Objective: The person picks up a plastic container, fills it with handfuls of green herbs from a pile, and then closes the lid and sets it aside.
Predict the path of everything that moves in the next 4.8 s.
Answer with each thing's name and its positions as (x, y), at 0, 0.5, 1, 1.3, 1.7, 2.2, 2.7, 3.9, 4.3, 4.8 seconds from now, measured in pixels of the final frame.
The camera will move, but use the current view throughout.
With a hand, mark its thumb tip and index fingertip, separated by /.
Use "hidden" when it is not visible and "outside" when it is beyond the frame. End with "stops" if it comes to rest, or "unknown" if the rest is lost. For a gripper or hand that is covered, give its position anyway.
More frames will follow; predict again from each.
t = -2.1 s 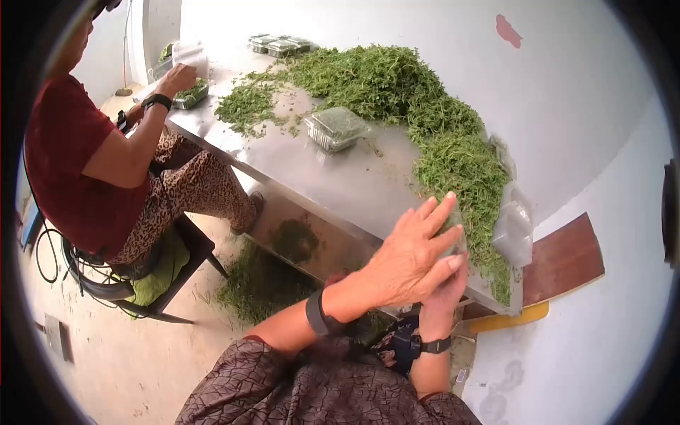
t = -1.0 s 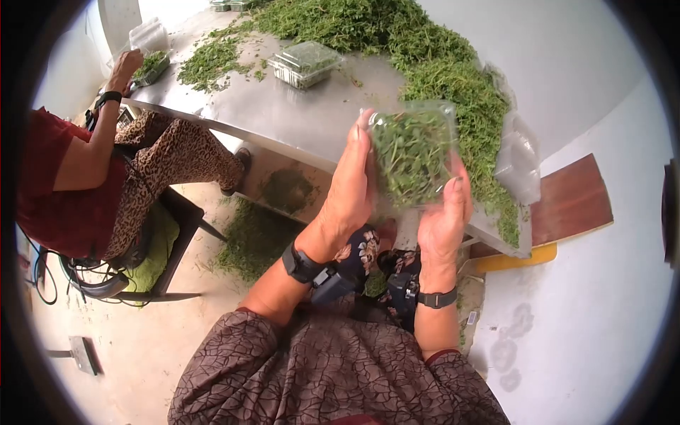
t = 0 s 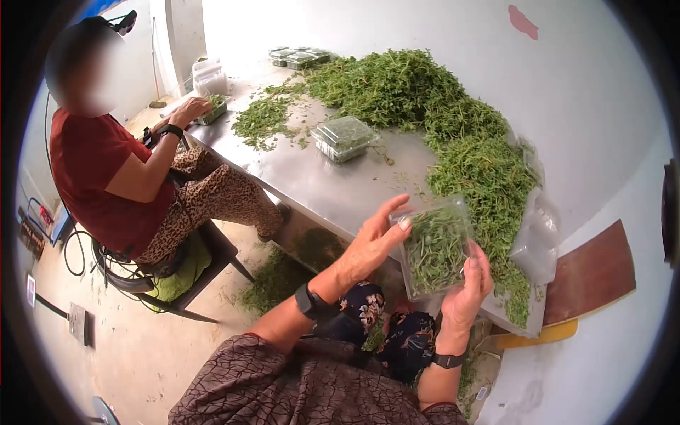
closed clear clamshell box of herbs: (436, 248) (406, 262) (330, 184) (301, 173) (305, 155) (298, 161) stops
open clear plastic clamshell box: hidden hidden hidden hidden hidden (555, 233) (544, 232) stops
left hand: (405, 222)/(408, 198) (369, 289)/(416, 226) (335, 220)/(316, 166) (314, 188)/(289, 149) (314, 172)/(293, 139) (394, 203)/(395, 191) (401, 218)/(399, 208) stops
right hand: (474, 261)/(471, 241) (428, 224)/(419, 227) (436, 223)/(417, 231) (424, 231)/(411, 238) (416, 236)/(410, 240) (498, 242)/(505, 235) (526, 255)/(530, 248) (541, 248)/(541, 246) (529, 248)/(534, 247) (533, 250)/(536, 248)

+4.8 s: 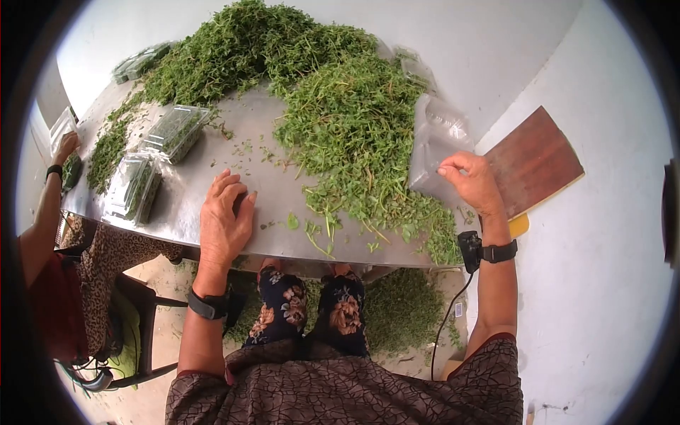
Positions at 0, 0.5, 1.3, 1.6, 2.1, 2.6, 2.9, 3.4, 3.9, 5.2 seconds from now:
open clear plastic clamshell box: (441, 149) (447, 147) (465, 115) (460, 110) (481, 106) (242, 194) (244, 200) (249, 199) (257, 193) (233, 154)
left hand: (248, 199)/(242, 191) (245, 197)/(242, 190) (245, 197)/(240, 190) (247, 201)/(240, 190) (255, 202)/(243, 189) (201, 184)/(210, 168) (198, 183)/(208, 168) (211, 181)/(218, 170) (220, 184)/(221, 170) (219, 184)/(190, 156)
right hand: (439, 172)/(443, 168) (471, 116)/(478, 122) (503, 78)/(507, 85) (491, 88)/(490, 88) (537, 88)/(536, 88) (298, 211)/(301, 201) (272, 253)/(267, 242) (288, 265)/(279, 243) (302, 259)/(298, 238) (288, 202)/(278, 169)

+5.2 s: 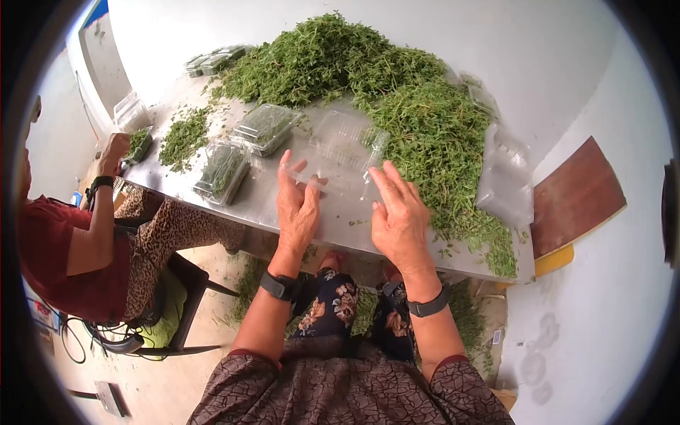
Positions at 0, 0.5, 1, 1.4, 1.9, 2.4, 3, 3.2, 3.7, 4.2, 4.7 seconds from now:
open clear plastic clamshell box: (342, 154) (317, 138) (298, 152) (299, 152) (297, 146) (308, 146) (313, 156) (312, 155) (307, 162) (310, 160) (318, 162)
left hand: (315, 180)/(288, 151) (342, 192)/(290, 146) (331, 193)/(272, 152) (338, 196)/(280, 152) (326, 203)/(285, 147) (311, 186)/(288, 159) (310, 191)/(289, 162) (310, 192)/(288, 163) (302, 191)/(287, 166) (297, 192)/(288, 167) (303, 185)/(302, 168)
right hand: (381, 203)/(377, 173) (332, 187)/(328, 175) (307, 208)/(302, 185) (315, 212)/(309, 186) (312, 212)/(307, 189) (362, 145)/(359, 118) (406, 131)/(400, 111) (431, 118)/(420, 112) (443, 113)/(439, 105) (401, 155)/(393, 140) (456, 114)/(454, 100)

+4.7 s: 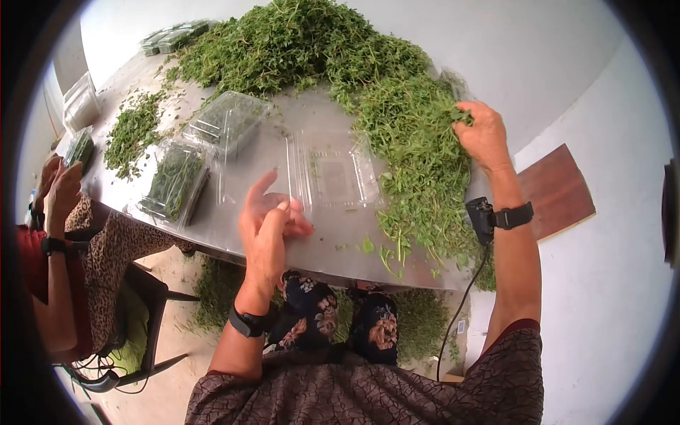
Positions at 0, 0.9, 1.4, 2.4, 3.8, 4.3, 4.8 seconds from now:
open clear plastic clamshell box: (297, 172) (306, 174) (306, 181) (308, 171) (347, 182) (345, 189) (348, 191)
handful of green herbs: (446, 119) (438, 145) (455, 122) (349, 176) (370, 182) (370, 189) (379, 191)
left hand: (281, 204)/(275, 177) (286, 201)/(282, 176) (287, 200)/(285, 177) (280, 186)/(280, 191) (367, 194)/(357, 189) (363, 228)/(351, 217) (390, 187)/(367, 186)
right hand: (456, 123)/(455, 107) (432, 162)/(434, 144) (459, 122)/(458, 113) (372, 221)/(378, 197) (376, 235)/(378, 222) stops

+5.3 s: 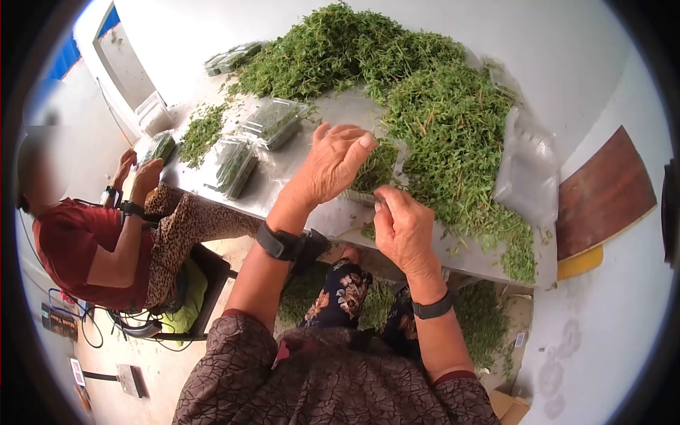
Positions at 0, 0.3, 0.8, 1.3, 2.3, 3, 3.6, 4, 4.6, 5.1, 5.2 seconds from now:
open clear plastic clamshell box: (351, 165) (349, 165) (350, 166) (340, 167) (339, 166) (334, 166) (323, 170) (318, 172) (321, 170) stops
left hand: (365, 134)/(371, 146) (391, 175)/(376, 185) (382, 157)/(377, 161) (343, 160)/(352, 171) (368, 179)/(361, 183) (341, 185)/(335, 156) (345, 197)/(335, 173) stops
right hand: (381, 206)/(380, 193) (381, 206)/(382, 193) (379, 206)/(379, 191) (383, 206)/(379, 190) (384, 205)/(380, 190) (381, 204)/(377, 189) (384, 149)/(381, 118) (375, 153)/(372, 127) (368, 162)/(371, 144) (433, 125)/(442, 96) (449, 122)/(460, 92)

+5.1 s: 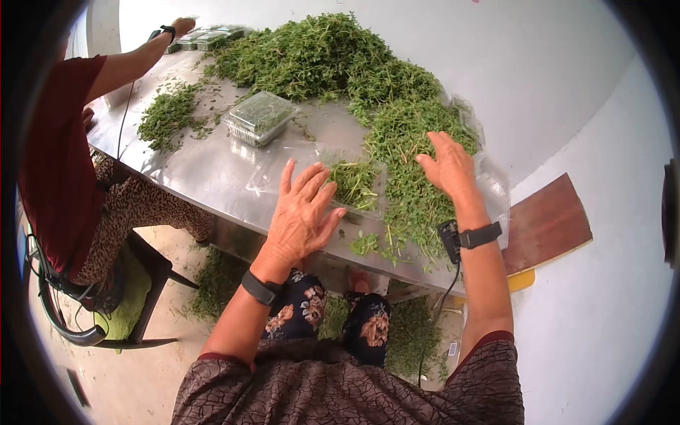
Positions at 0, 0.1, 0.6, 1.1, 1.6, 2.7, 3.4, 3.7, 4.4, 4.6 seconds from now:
handful of green herbs: hidden hidden (445, 145) (457, 144) (439, 127) (353, 180) (354, 174) (354, 174) (349, 190) (351, 190)
right hand: (420, 157)/(433, 134) (431, 156)/(446, 132) (430, 159)/(440, 151) (462, 145)/(466, 149) (446, 130)/(453, 139) (377, 217)/(375, 196) (366, 212)/(368, 199) (370, 218)/(368, 204) (360, 217)/(357, 198) (362, 214)/(365, 205)

